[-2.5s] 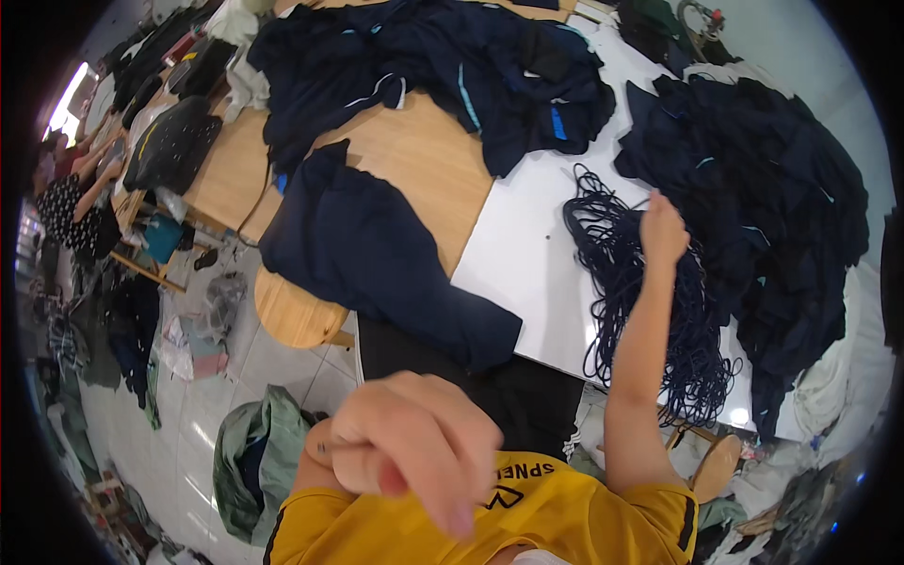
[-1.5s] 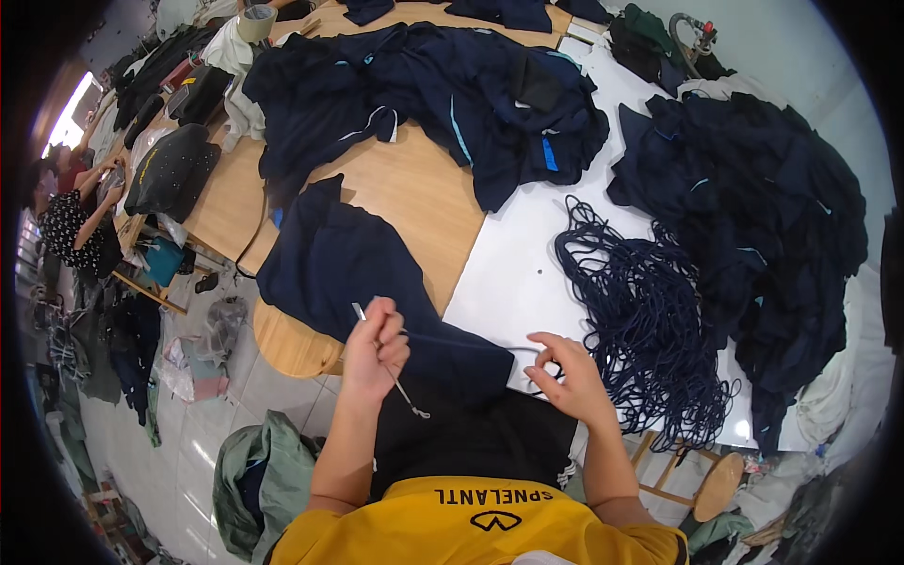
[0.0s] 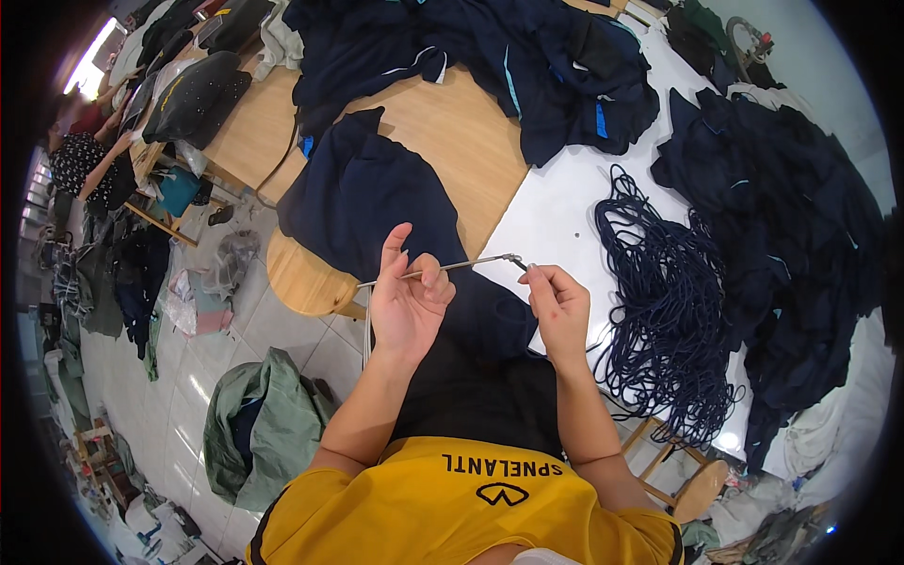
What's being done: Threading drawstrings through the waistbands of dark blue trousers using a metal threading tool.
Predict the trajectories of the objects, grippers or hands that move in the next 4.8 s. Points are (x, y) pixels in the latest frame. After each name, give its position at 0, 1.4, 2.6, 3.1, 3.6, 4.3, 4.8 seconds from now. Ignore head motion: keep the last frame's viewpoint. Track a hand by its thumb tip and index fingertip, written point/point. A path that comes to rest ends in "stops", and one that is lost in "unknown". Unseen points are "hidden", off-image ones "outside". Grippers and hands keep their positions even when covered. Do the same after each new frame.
dark blue trousers: (388, 212) (406, 231) (484, 264) stops
metal threading tool: (445, 267) hidden (570, 236) (556, 253) (546, 254) (521, 276) (507, 281)
dark blue drawstring: (528, 271) (547, 290) (560, 341) (563, 338) (560, 339) (556, 345) (551, 347)
left hand: (400, 256)/(407, 225) (373, 169)/(362, 174) (501, 207)/(509, 185) (496, 214)/(487, 211) (501, 212)/(502, 221) (462, 243)/(470, 243) (457, 251)/(465, 250)
right hand: (529, 272)/(520, 284) (449, 253)/(483, 223) (597, 268)/(594, 257) (587, 280)/(583, 268) (583, 282)/(577, 269) (564, 295)/(555, 284) (545, 298)/(539, 288)

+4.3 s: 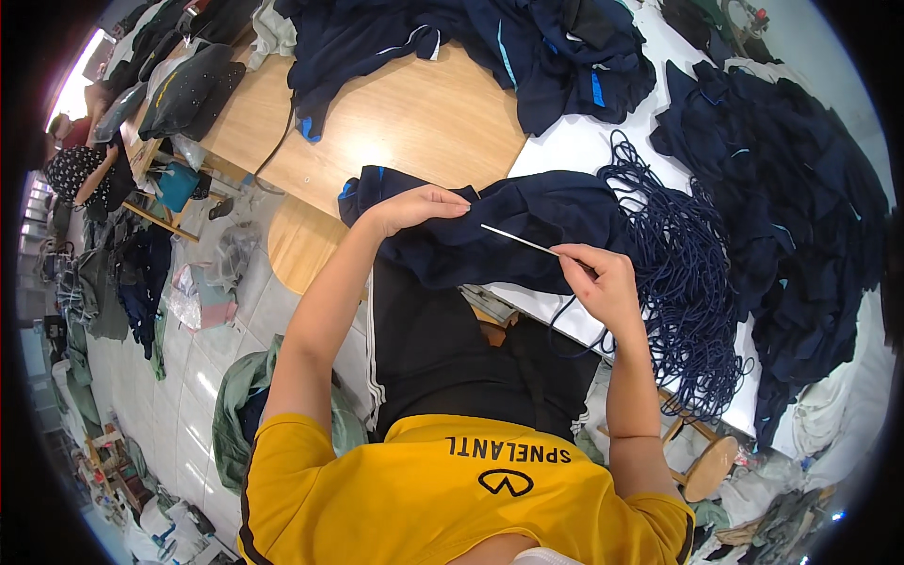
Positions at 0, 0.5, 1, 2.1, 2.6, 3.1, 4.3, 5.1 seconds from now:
dark blue trousers: (487, 233) (486, 231) (485, 226) (479, 226) (484, 247) (495, 260) (500, 247) (487, 252)
metal threading tool: (524, 242) (510, 247) (509, 253) hidden hidden hidden hidden hidden
left hand: (463, 212)/(471, 213) (458, 221)/(466, 220) (464, 239)/(473, 240) (539, 289)/(547, 271) (497, 333)/(497, 317) (469, 342)/(479, 326) (499, 337)/(488, 322) (496, 339)/(489, 318)
right hand: (568, 259)/(558, 249) (549, 264)/(543, 253) (554, 260)/(546, 262) (538, 292)/(537, 259) (579, 318)/(581, 291) (599, 305)/(612, 305) (582, 303)/(586, 306) (574, 319)/(573, 318)

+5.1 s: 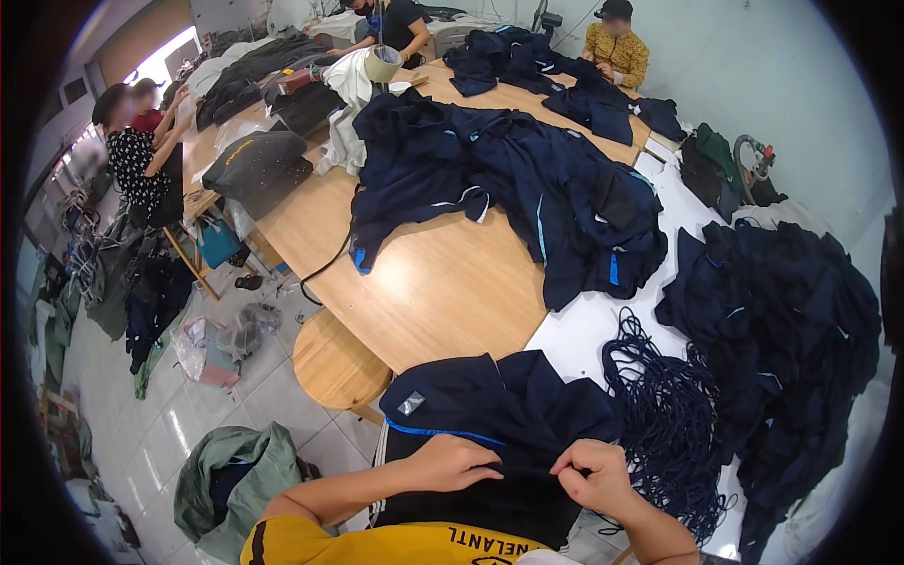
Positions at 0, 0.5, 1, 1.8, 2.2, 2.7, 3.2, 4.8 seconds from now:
dark blue trousers: (501, 410) (498, 402) (480, 403) (491, 412) (503, 383) (477, 372) (497, 397) (519, 415)
left hand: (496, 480)/(493, 462) (498, 457)/(496, 445) (402, 336)/(405, 333) (513, 471)/(501, 459) (461, 342)/(456, 341) (440, 300)/(428, 310) (500, 342)/(508, 340) (501, 385)/(499, 377)
right hand: (566, 470)/(565, 470) (528, 457)/(544, 424) (571, 458)/(594, 413) (535, 471)/(551, 444) (539, 398)/(545, 363) (545, 356)/(515, 348) (554, 408)/(637, 344) (551, 468)/(622, 404)

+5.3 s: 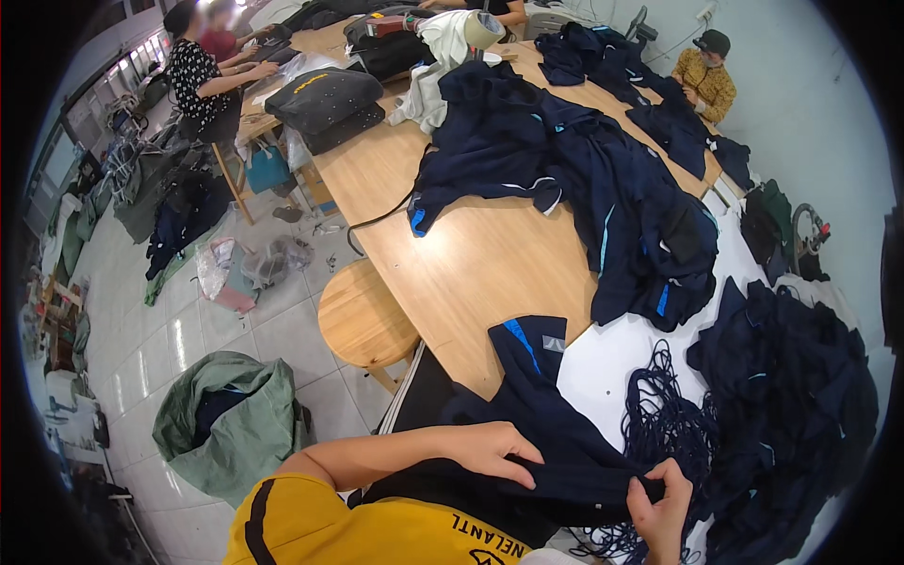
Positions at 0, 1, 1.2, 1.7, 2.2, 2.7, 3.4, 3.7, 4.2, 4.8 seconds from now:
dark blue trousers: (551, 431) (550, 422) (519, 394) (557, 446) (542, 422) (542, 423) (465, 327) (499, 349) (517, 393) (513, 400)
left hand: (533, 484)/(537, 470) (505, 423)/(510, 417) (463, 317)/(467, 319) (594, 427)/(608, 405) (523, 488)/(524, 470) (523, 497)/(520, 476) (460, 236)/(476, 235) (587, 441)/(601, 429) (515, 452)/(532, 445) (521, 488)/(527, 478)
right hand: (634, 481)/(650, 484) (614, 463)/(648, 414) (579, 490)/(629, 437) (636, 466)/(645, 451) (607, 485)/(623, 493) (593, 495)/(609, 499) (552, 500)/(620, 449) (579, 462)/(610, 427) (593, 497)/(606, 499) (528, 511)/(558, 464)

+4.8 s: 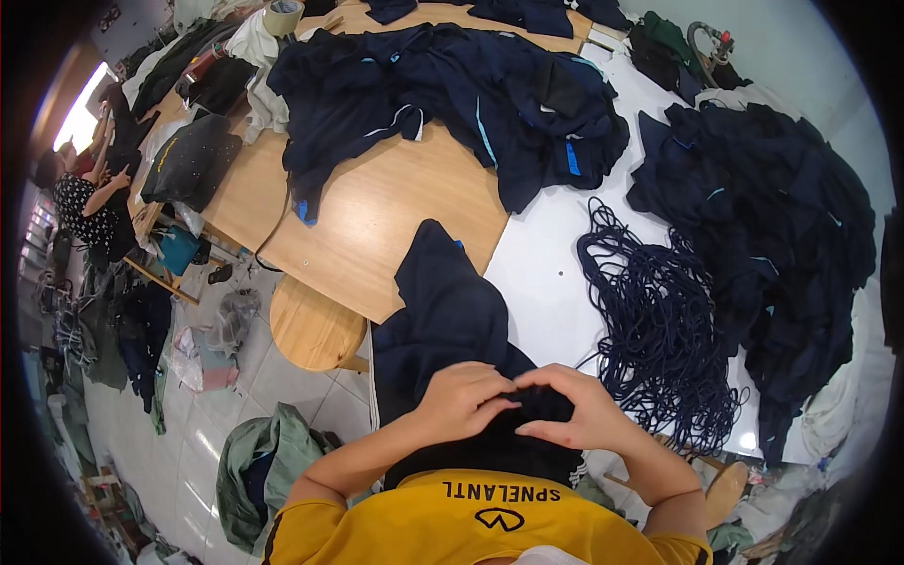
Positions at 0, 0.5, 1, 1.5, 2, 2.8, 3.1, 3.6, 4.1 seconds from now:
dark blue trousers: (452, 328) (475, 319) (488, 369) (487, 347) (484, 342) (458, 319) (488, 313) (528, 288) (499, 330)
metal threading tool: hidden hidden hidden hidden hidden (395, 343) (186, 346) (152, 339) (424, 292)
dark blue drawstring: hidden hidden hidden (497, 407) (497, 409) (377, 355) (335, 332) (387, 327) (497, 317)
left hand: (512, 409)/(511, 397) (410, 321)/(398, 316) (530, 345)/(525, 324) (487, 348)/(493, 353) (492, 359)/(500, 357) (416, 353)/(435, 348) (152, 354)/(168, 346) (135, 332)/(142, 319) (373, 288)/(378, 276)
right hand: (524, 431)/(527, 371) (596, 363)/(617, 303) (569, 358)/(578, 338) (586, 372)/(603, 369) (599, 362)/(618, 368) (486, 375)/(509, 294) (634, 267)/(655, 225) (658, 285)/(672, 257) (499, 344)/(489, 317)

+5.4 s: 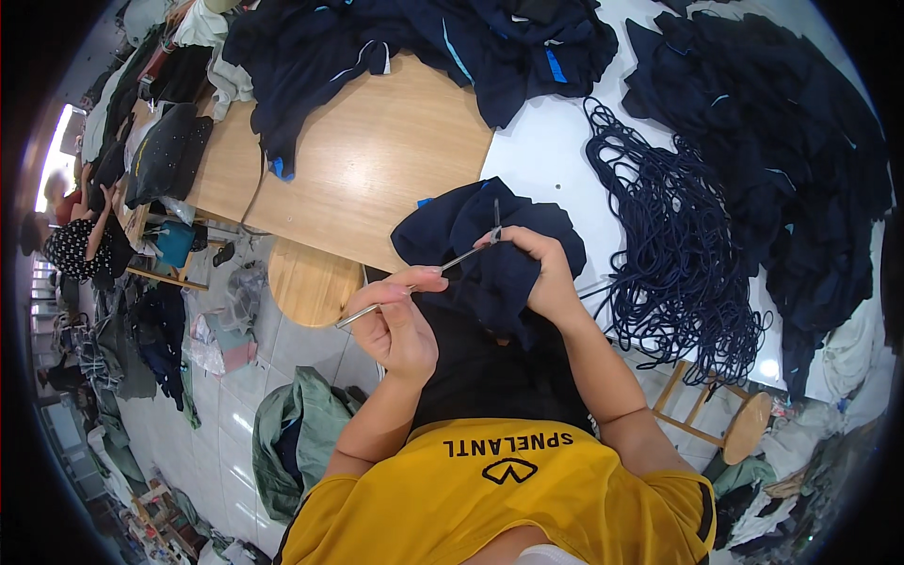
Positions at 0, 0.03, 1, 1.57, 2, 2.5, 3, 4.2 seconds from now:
dark blue trousers: (487, 257) (487, 257) (479, 250) (409, 276) (682, 49) (759, 126) hidden hidden
metal threading tool: (420, 281) (419, 282) hidden hidden (330, 336) (394, 297) (455, 336) (474, 279)
dark blue drawstring: (497, 222) (496, 222) (503, 178) hidden hidden hidden hidden hidden
dark blue drawstring: hidden hidden hidden hidden hidden (657, 229) (625, 151) (575, 278)
left hand: (385, 304)/(392, 289) (385, 304)/(392, 289) (451, 281)/(457, 250) (311, 354)/(331, 284) (366, 330)/(358, 306) (406, 283)/(408, 271) (417, 271)/(441, 251) (467, 257)/(479, 266)
right hand: (494, 262)/(487, 248) (491, 266)/(485, 249) (497, 242)/(501, 175) (452, 337)/(408, 219) (787, 79)/(790, 81) (657, 227)/(666, 223) (681, 198)/(650, 155) (518, 247)/(499, 247)

